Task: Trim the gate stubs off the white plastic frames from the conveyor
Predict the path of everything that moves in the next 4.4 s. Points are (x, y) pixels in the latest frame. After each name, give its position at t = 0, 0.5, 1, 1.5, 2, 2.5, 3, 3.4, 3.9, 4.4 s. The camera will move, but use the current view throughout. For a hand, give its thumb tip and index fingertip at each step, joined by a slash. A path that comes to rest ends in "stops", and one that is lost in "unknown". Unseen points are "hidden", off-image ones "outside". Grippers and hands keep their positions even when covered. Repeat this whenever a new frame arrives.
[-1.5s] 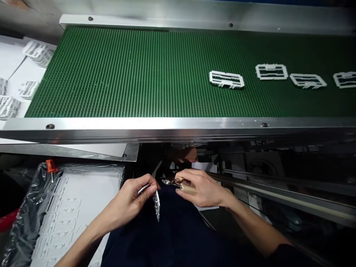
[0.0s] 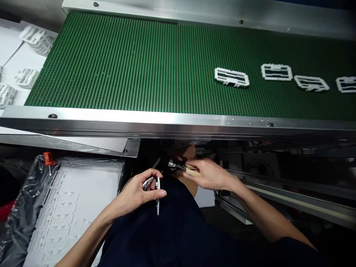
wooden-handled cutting pliers: (185, 168) (163, 172) (172, 168) (174, 174) (174, 172) (171, 172) stops
white plastic frame: (158, 196) (152, 199) (142, 193) (144, 191) (143, 190) (145, 188) stops
white plastic frame: (148, 183) (146, 202) (139, 197) (140, 195) (139, 195) (142, 194) stops
left hand: (165, 188)/(163, 180) (157, 179)/(166, 189) (142, 173)/(158, 172) (145, 173)/(161, 171) (145, 171)/(159, 170) (148, 169)/(161, 165) stops
right hand: (188, 174)/(191, 174) (165, 181)/(162, 173) (175, 174)/(171, 167) (180, 177)/(176, 171) (179, 175)/(177, 173) (177, 174)/(174, 168) (176, 172)/(176, 169) (176, 172)/(175, 166) stops

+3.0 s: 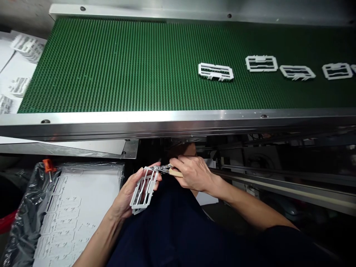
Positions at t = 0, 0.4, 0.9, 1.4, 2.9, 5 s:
wooden-handled cutting pliers: (170, 170) (171, 168) (170, 168) (170, 169) (175, 158) (177, 157)
white plastic frame: (144, 188) (143, 186) (144, 186) (145, 187) (145, 184) (157, 182)
white plastic frame: (141, 194) (141, 194) (141, 194) (142, 194) (143, 192) (91, 224)
left hand: (145, 168)/(158, 164) (144, 167)/(158, 164) (145, 167)/(158, 163) (145, 167)/(158, 163) (143, 164)/(157, 161) (120, 188)/(126, 176)
right hand: (174, 170)/(174, 168) (174, 170)/(173, 164) (172, 169)/(171, 163) (172, 169)/(172, 164) (170, 165)/(174, 165) (165, 167)/(168, 161)

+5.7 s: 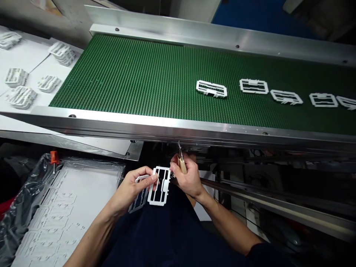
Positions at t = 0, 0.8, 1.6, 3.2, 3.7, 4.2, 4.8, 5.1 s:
wooden-handled cutting pliers: (181, 161) (176, 160) (173, 160) (204, 74) (195, 120) (183, 180) (185, 163) (184, 162)
white plastic frame: (159, 185) (156, 177) (158, 182) hidden hidden (143, 185) (147, 190) (143, 182)
white plastic frame: (139, 194) (144, 184) (138, 194) hidden hidden (138, 185) (142, 191) (139, 183)
white plastic frame: (211, 89) (211, 89) (211, 89) (199, 83) (185, 126) (165, 187) (163, 172) (164, 175)
right hand: (172, 164)/(172, 162) (166, 166)/(168, 165) (166, 167)/(166, 164) (212, 93)/(212, 87) unknown

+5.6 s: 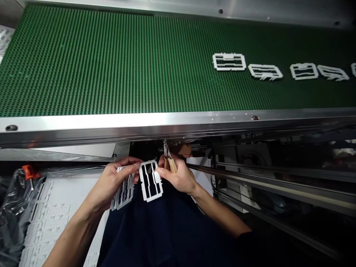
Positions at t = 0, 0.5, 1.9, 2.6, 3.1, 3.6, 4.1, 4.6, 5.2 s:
wooden-handled cutting pliers: (169, 159) (168, 164) (137, 169) (145, 179) (145, 181) (156, 187) (160, 193) (157, 191) (169, 169)
white plastic frame: (125, 190) (119, 198) (95, 229) (93, 235) (107, 206) (108, 208) (117, 204) (123, 200) (129, 200)
white plastic frame: (120, 191) (114, 201) (89, 233) (87, 242) hidden hidden hidden hidden hidden
white plastic frame: (151, 180) (149, 187) (129, 205) (139, 209) (138, 211) (137, 217) (140, 218) (143, 216) (132, 197)
left hand: (142, 163)/(145, 163) (139, 171)/(141, 171) (114, 194)/(116, 191) (124, 198)/(128, 200) (128, 200)/(127, 206) (130, 201)/(130, 208) (136, 199)/(133, 208) (140, 196)/(140, 202) (133, 173)/(148, 175)
right hand: (157, 170)/(161, 166) (156, 177)/(160, 172) (126, 195)/(132, 180) (142, 198)/(142, 192) (140, 202)/(143, 193) (162, 193)/(156, 188) (175, 193)/(168, 189) (174, 189)/(171, 191) (169, 174)/(168, 166)

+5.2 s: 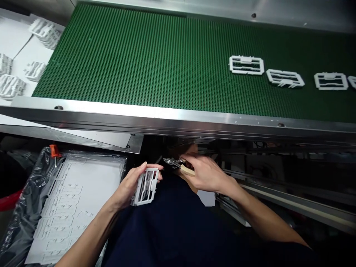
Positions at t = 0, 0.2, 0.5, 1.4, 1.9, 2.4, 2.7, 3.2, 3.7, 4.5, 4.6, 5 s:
wooden-handled cutting pliers: (181, 165) (169, 162) (174, 169) (178, 163) (164, 165) (167, 163) (166, 164) (165, 165) (164, 170) (161, 175) stops
white plastic frame: (143, 188) (145, 190) (144, 192) (143, 184) (144, 181) (123, 177) (117, 182) (115, 185) (121, 182) stops
white plastic frame: hidden hidden hidden (142, 186) (145, 184) (122, 180) (116, 185) (114, 189) (120, 185) (120, 186) (120, 186) (121, 183)
white plastic frame: (146, 186) (149, 188) (148, 191) (144, 179) (138, 175) (124, 175) (115, 180) (114, 183) (121, 181) (126, 179) (126, 179) (123, 179)
left hand: (149, 163)/(161, 168) (151, 164)/(163, 171) (150, 164)/(164, 167) (135, 156)/(148, 153) (136, 155)/(143, 151) (97, 159)/(115, 151) (75, 171)/(96, 158) (77, 177)/(93, 162) (98, 164)/(108, 155) (109, 160)/(115, 153) (109, 160)/(115, 153) (100, 162)/(110, 153)
right hand: (182, 170)/(181, 163) (165, 168)/(168, 162) (177, 172)/(174, 164) (169, 173)/(173, 173) (150, 183)/(157, 174) (152, 182)/(156, 175) (146, 189)/(152, 177) (148, 186)/(152, 178) (144, 190)/(151, 179) stops

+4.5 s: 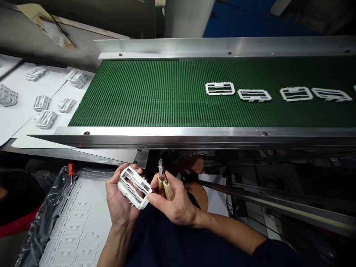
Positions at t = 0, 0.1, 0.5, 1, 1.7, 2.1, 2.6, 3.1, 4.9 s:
wooden-handled cutting pliers: (164, 182) (164, 182) (164, 182) (170, 175) (136, 162) (128, 159) (115, 157) (86, 156) hidden
white plastic frame: (132, 192) (132, 192) (132, 190) (144, 202) (103, 234) (88, 246) (90, 248) (94, 243) hidden
white plastic frame: (130, 195) (130, 195) (131, 192) (142, 205) (102, 238) (87, 250) (89, 250) (94, 246) hidden
white plastic frame: (136, 186) (135, 186) (133, 186) (155, 177) (131, 166) (119, 164) (106, 163) (105, 167) hidden
left hand: (121, 173)/(126, 166) (121, 172)/(126, 166) (115, 174)/(123, 166) (149, 177)/(150, 182) (102, 233)/(101, 234) (92, 246)/(89, 254) (95, 239)/(86, 259) (92, 246)/(91, 255) unknown
right hand: (151, 199)/(155, 189) (151, 199)/(155, 189) (151, 197)/(156, 189) (165, 182)/(166, 179) (142, 167)/(142, 165) (136, 161)/(137, 158) (119, 160)/(126, 153) (77, 182)/(76, 174) unknown

